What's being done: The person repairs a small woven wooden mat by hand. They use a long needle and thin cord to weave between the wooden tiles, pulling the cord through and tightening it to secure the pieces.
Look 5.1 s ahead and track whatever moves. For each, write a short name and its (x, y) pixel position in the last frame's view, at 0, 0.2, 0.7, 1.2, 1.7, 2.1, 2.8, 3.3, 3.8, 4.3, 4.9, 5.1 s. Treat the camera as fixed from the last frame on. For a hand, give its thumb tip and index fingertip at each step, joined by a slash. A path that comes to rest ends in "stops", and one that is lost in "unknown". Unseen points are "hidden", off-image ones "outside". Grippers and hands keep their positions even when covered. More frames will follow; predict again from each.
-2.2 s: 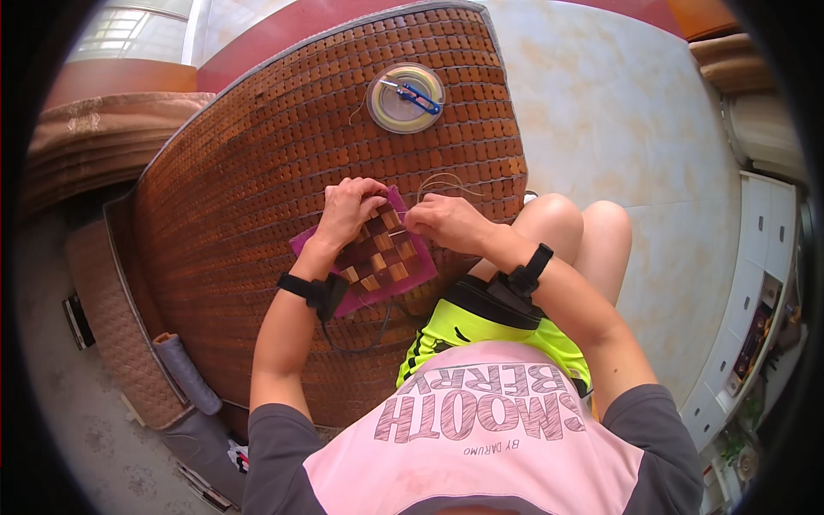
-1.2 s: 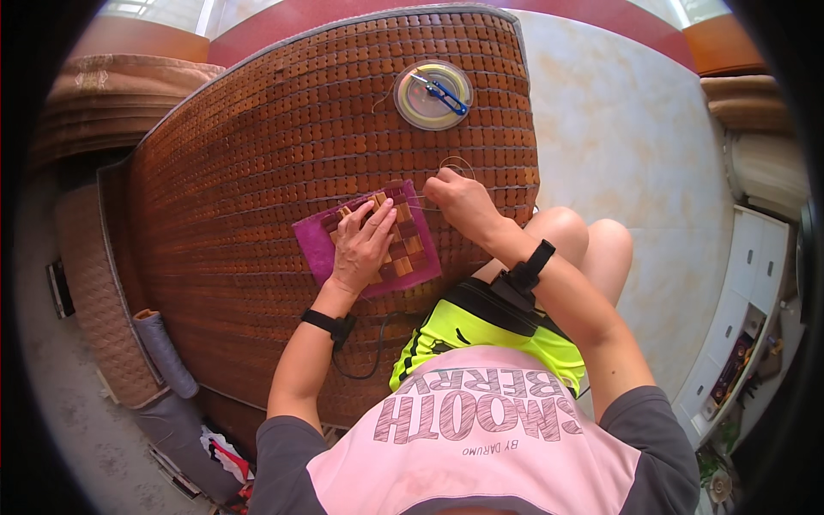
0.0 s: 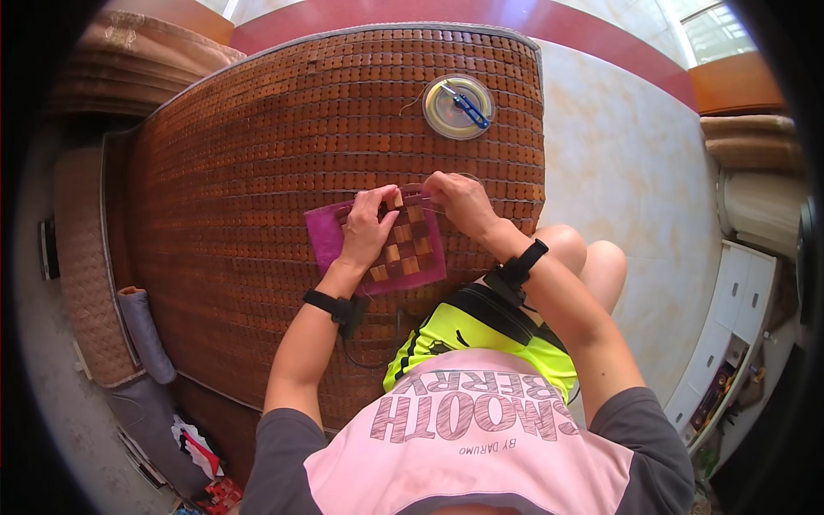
small checkered wooden tile mat: (390, 239) (391, 239) (390, 239) (392, 240) (386, 242) (385, 242) (392, 222) (384, 226) (392, 235) (389, 234) (384, 236) (392, 237)
long metal needle: (415, 197) (415, 194) (410, 194) (385, 196) (369, 197) hidden hidden hidden hidden hidden hidden (430, 192)
thin tan cord: (466, 178) (467, 177) (475, 183) (472, 184) (460, 186) (469, 180) (439, 201) (357, 241) (457, 246) (463, 245) (466, 208) (429, 205)
left hand: (395, 213)/(393, 187) (398, 212)/(396, 193) (397, 204)/(394, 199) (373, 203)/(374, 200) (389, 231)/(389, 226) (374, 240)/(374, 235) (436, 245)/(425, 211) (434, 240)/(429, 214) (409, 199)/(405, 191) (416, 201)/(410, 187) (376, 189)/(369, 181) (387, 226)/(389, 207)
right hand: (434, 192)/(431, 187) (435, 192)/(432, 185) (416, 196)/(417, 190) (404, 205)/(404, 199) (384, 197)/(386, 192) (410, 202)/(408, 193) (380, 233)/(379, 226) (360, 224)/(369, 216) (500, 250)/(497, 251) (514, 251)/(511, 252) (511, 210)/(507, 205) (451, 195)/(448, 184)

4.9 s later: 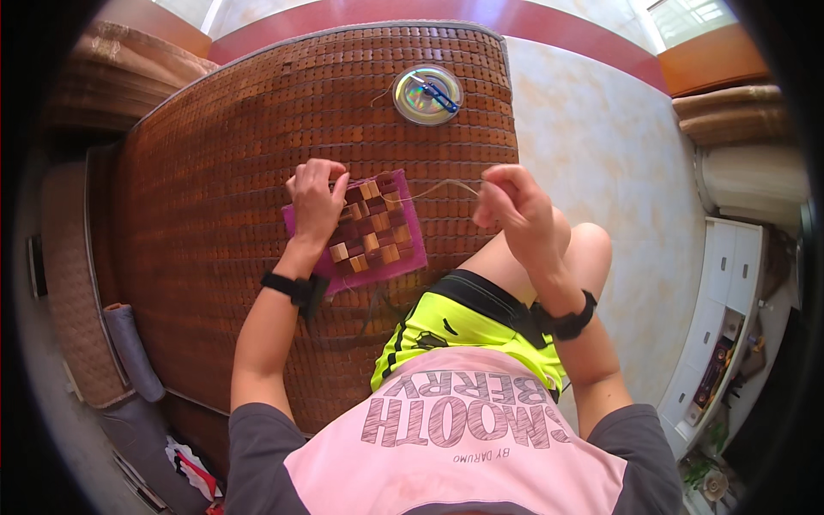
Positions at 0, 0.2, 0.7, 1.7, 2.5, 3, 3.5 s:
long metal needle: hidden (405, 176) (396, 182) (380, 187) hidden hidden (395, 177)
thin tan cord: (442, 184) (405, 189) (431, 156) (442, 166) (417, 188) (389, 166) (387, 198)
left hand: (352, 180)/(345, 172) (365, 216)/(366, 197) (370, 228)/(371, 201) (361, 205)/(357, 197) (375, 237)/(375, 217) (376, 234)/(375, 208) (352, 210)/(349, 200)
right hand: (486, 182)/(482, 178) (426, 177)/(423, 167) (416, 194)/(407, 183) (387, 189)/(386, 184) (351, 199)/(351, 196) (405, 114)/(405, 121) (409, 169)/(412, 160)

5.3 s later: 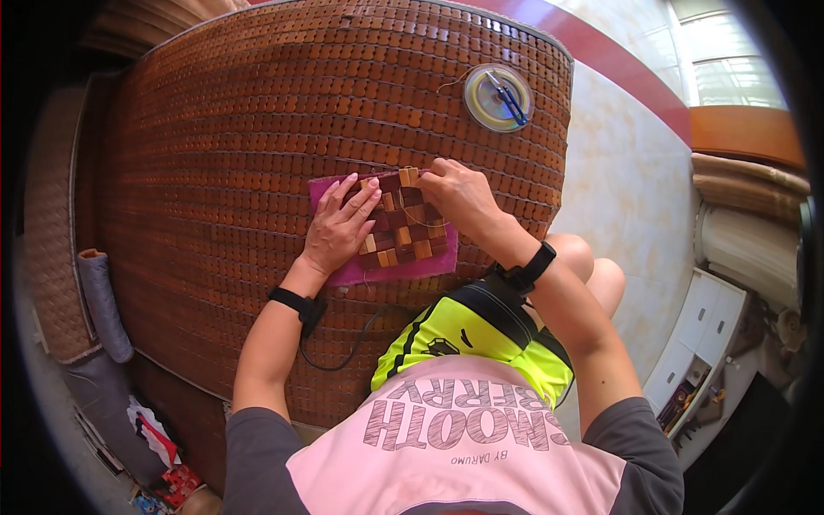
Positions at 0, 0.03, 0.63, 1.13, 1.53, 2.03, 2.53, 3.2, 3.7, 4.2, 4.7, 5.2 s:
long metal needle: (421, 174) (421, 174) (418, 173) (416, 172) (415, 173) (416, 175) (414, 175) (412, 175) (413, 175) (400, 177) (391, 176) (386, 174)
right hand: (428, 190)/(424, 183) (428, 190)/(424, 183) (431, 190)/(424, 179) (429, 186)/(423, 176) (427, 189)/(423, 179) (427, 193)/(421, 179) (425, 192)/(419, 179) (423, 192)/(418, 179) (426, 191)/(421, 180) (411, 192)/(409, 181) (411, 198)/(408, 183) (396, 185)/(405, 175)

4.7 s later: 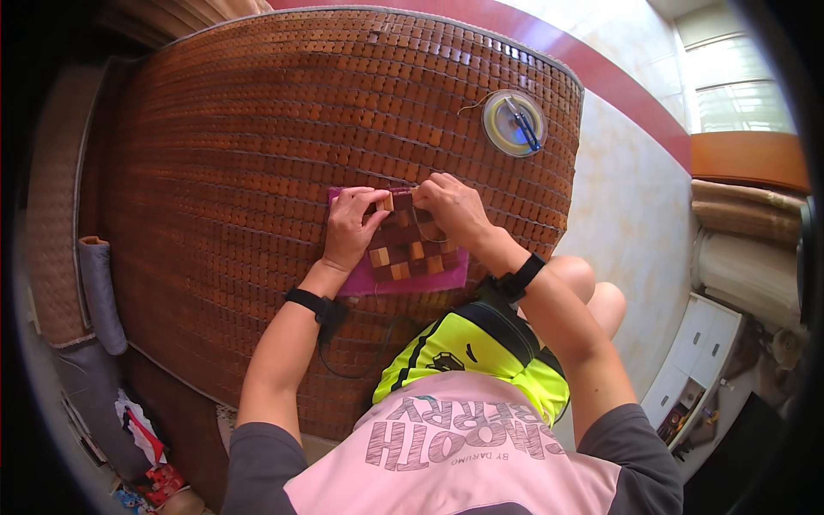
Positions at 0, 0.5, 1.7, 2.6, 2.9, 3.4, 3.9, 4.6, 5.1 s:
long metal needle: (406, 192) (402, 189) hidden (404, 187) (409, 189) (400, 190) (394, 196) (385, 204) hidden
thin tan cord: (418, 225) (416, 220) (424, 192) (425, 172) (424, 170) (421, 168) (415, 167) (406, 168) (404, 177)
left hand: (383, 211)/(381, 190) (387, 202)/(384, 198) (396, 247)/(403, 219) (380, 205)/(372, 190) (375, 209)/(377, 191) (372, 215)/(372, 195) (374, 207)/(378, 194) (368, 221)/(363, 214) (355, 221)/(351, 221)
right hand: (424, 214)/(422, 200) (411, 200)/(420, 191) (454, 131)/(450, 135) (429, 207)/(427, 197) (429, 212)/(421, 201) (423, 211)/(415, 199) (410, 213)/(406, 204) (401, 210)/(400, 206) (368, 221)/(371, 211)

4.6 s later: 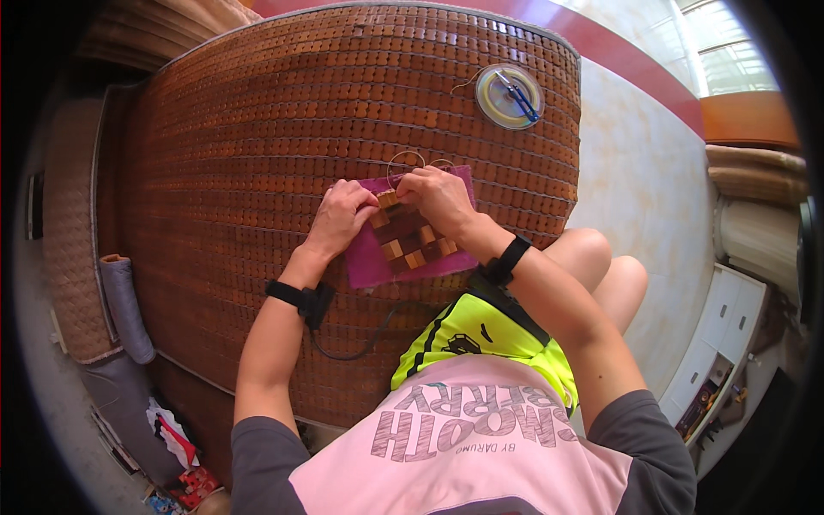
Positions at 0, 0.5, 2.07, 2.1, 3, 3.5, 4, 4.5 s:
long metal needle: (390, 192) hidden hidden hidden (389, 201) (381, 214) (381, 228) (382, 229)
thin tan cord: (407, 154) (405, 163) (457, 161) (457, 160) (423, 154) (415, 166) (418, 180) (416, 181)
left hand: (375, 209)/(369, 204) (361, 211)/(358, 211) (372, 203)/(365, 196) (372, 203)/(365, 196) (364, 205)/(365, 198) (362, 220)/(363, 215) (358, 230)/(361, 227) (356, 228)/(355, 228)
right hand: (407, 196)/(405, 192) (375, 209)/(376, 199) (534, 109)/(528, 103) (525, 111)/(520, 105) (409, 204)/(398, 193) (410, 221)/(401, 208) (408, 237)/(402, 226) (403, 236)/(405, 229)

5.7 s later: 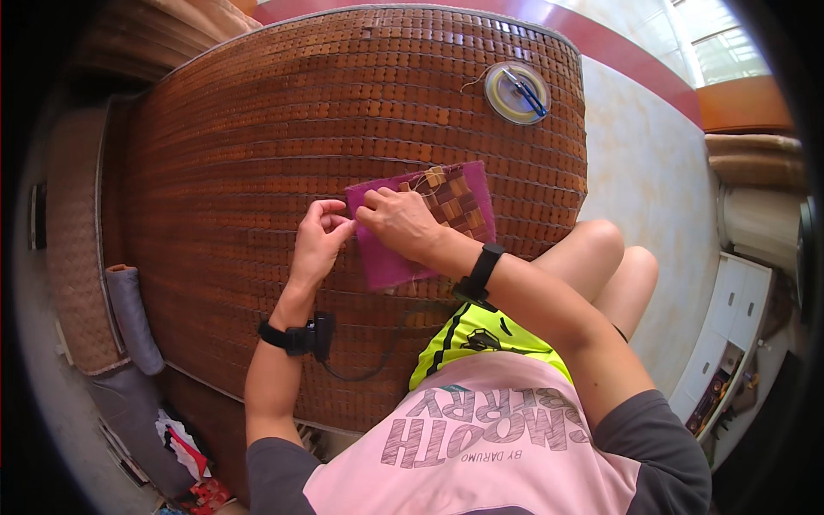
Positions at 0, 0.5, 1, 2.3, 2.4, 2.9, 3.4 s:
small checkered wooden tile mat: (433, 215) (427, 220) (439, 213) (419, 197) (414, 200) (412, 198) (425, 193)
long metal needle: (353, 219) (369, 182) (408, 105) (537, 137) (534, 133) (519, 147) (495, 156)
thin tan cord: (427, 178) (358, 187) (406, 179) (511, 169) (509, 169) (501, 173) (487, 167)
left hand: (350, 219)/(340, 206) (408, 258)/(402, 222) (415, 245)/(394, 232) (434, 280)/(432, 230) (430, 294)/(432, 248) (422, 262)/(415, 242) (447, 250)/(448, 226)
right hand: (370, 223)/(367, 216) (343, 143)/(345, 148) (415, 129)/(409, 134) (544, 147)/(535, 145) (542, 147)/(533, 147) (530, 160)/(521, 161) (508, 181)/(503, 179)

